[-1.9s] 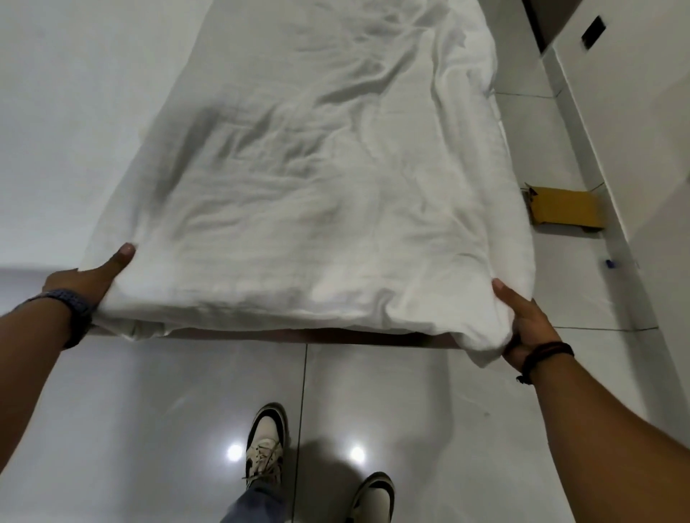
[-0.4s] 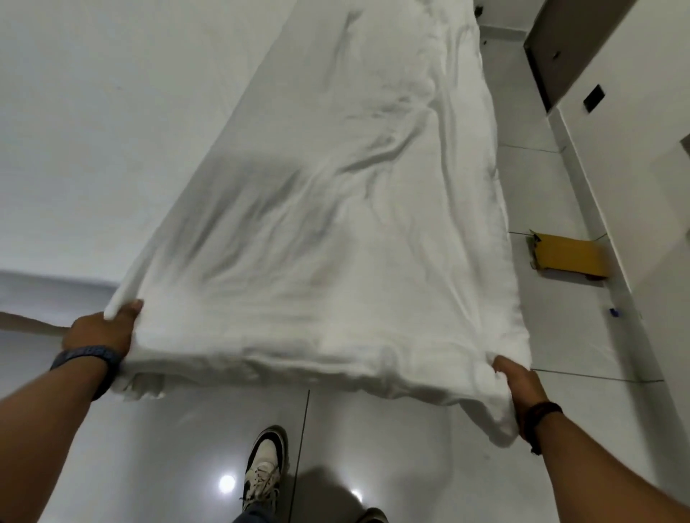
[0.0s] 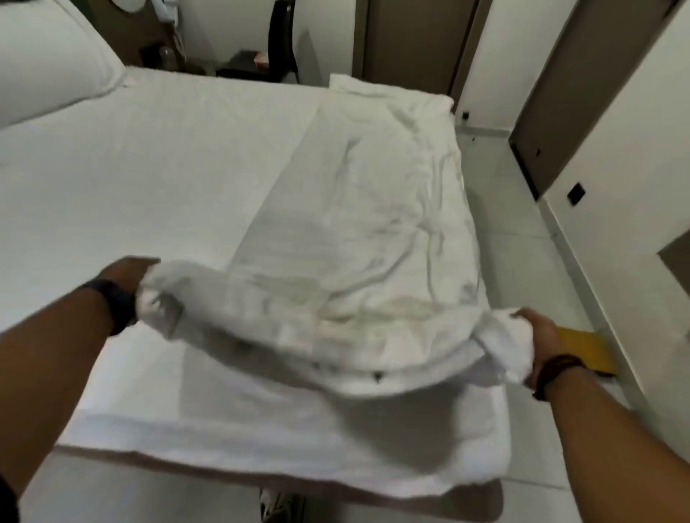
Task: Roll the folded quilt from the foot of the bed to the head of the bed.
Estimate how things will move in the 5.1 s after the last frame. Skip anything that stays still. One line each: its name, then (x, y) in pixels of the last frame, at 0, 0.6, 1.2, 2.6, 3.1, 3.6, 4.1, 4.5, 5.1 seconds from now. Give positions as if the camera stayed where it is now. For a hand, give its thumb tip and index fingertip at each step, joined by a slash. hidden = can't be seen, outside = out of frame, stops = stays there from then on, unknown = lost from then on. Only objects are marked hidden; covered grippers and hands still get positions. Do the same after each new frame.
white quilt: (347, 251) (363, 155) (365, 189) (349, 261) (360, 262) (378, 84) (374, 149) (370, 163) (368, 171)

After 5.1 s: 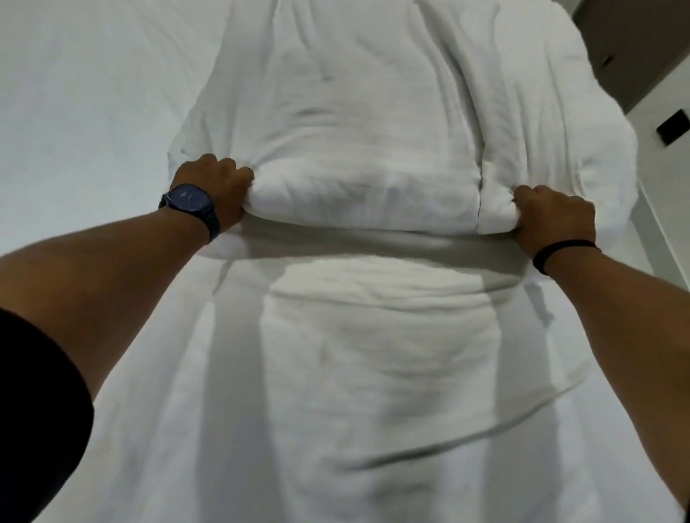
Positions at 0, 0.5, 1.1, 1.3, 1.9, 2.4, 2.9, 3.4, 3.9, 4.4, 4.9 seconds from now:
white quilt: (394, 124) (369, 182) outside outside outside (379, 107) (370, 96) (376, 108) (374, 173) (375, 429) (433, 341)
left hand: (235, 195)/(234, 181) (167, 289)/(164, 265) outside outside outside (303, 190)/(277, 115) (303, 170)/(271, 109) (288, 180)/(279, 159) (304, 306)/(303, 296) outside (348, 241)/(293, 212)
right hand: (532, 214)/(528, 199) (524, 324)/(515, 297) outside outside outside (430, 170)/(460, 116) (376, 179)/(384, 111) (406, 170)/(399, 155) (458, 288)/(440, 269) outside/(563, 522) (563, 313)/(608, 359)

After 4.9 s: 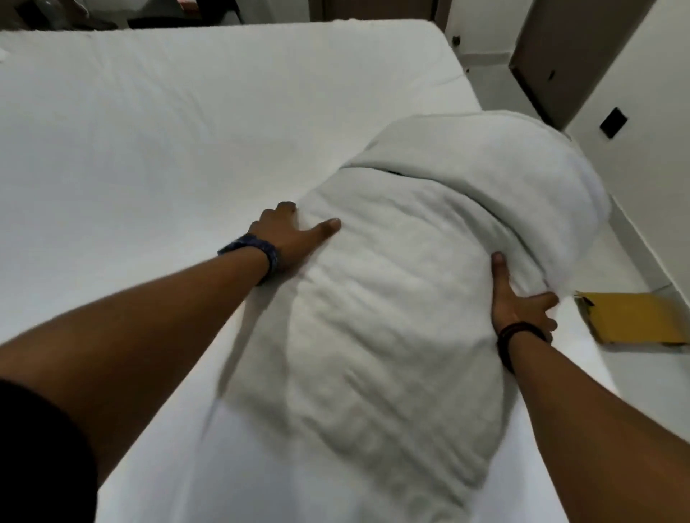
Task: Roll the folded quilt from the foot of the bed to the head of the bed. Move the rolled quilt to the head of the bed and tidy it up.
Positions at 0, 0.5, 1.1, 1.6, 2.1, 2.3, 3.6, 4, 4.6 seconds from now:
white quilt: (415, 291) (410, 288) (354, 310) (21, 318) outside outside outside outside outside
left hand: (342, 218)/(300, 210) (339, 198)/(343, 220) (298, 210)/(299, 222) unknown
right hand: (498, 251)/(548, 290) (510, 261)/(545, 299) (428, 284)/(439, 293) unknown

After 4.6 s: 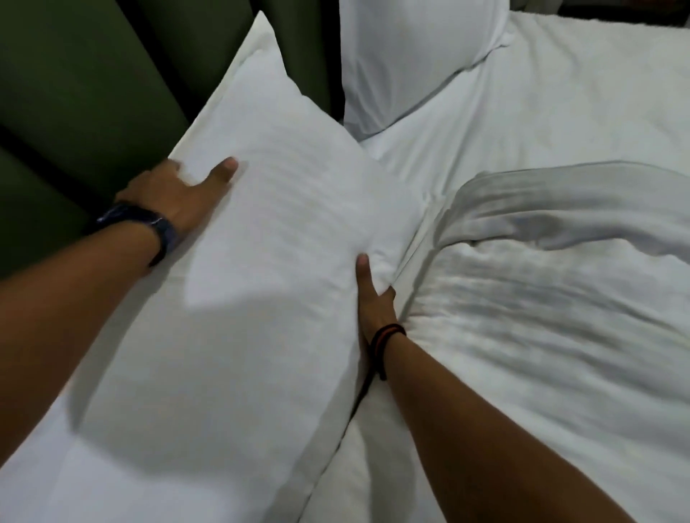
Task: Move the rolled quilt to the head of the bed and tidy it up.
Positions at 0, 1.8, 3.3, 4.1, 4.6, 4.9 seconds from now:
white quilt: (550, 334) (550, 334) (336, 285) (364, 301) stops
white pillow: (237, 302) outside hidden outside outside outside
left hand: (233, 162)/(175, 164) outside (283, 190)/(241, 175) (553, 286)/(510, 227) outside outside
right hand: (360, 250)/(384, 279) outside (461, 253)/(506, 249) (558, 276)/(620, 229) outside outside

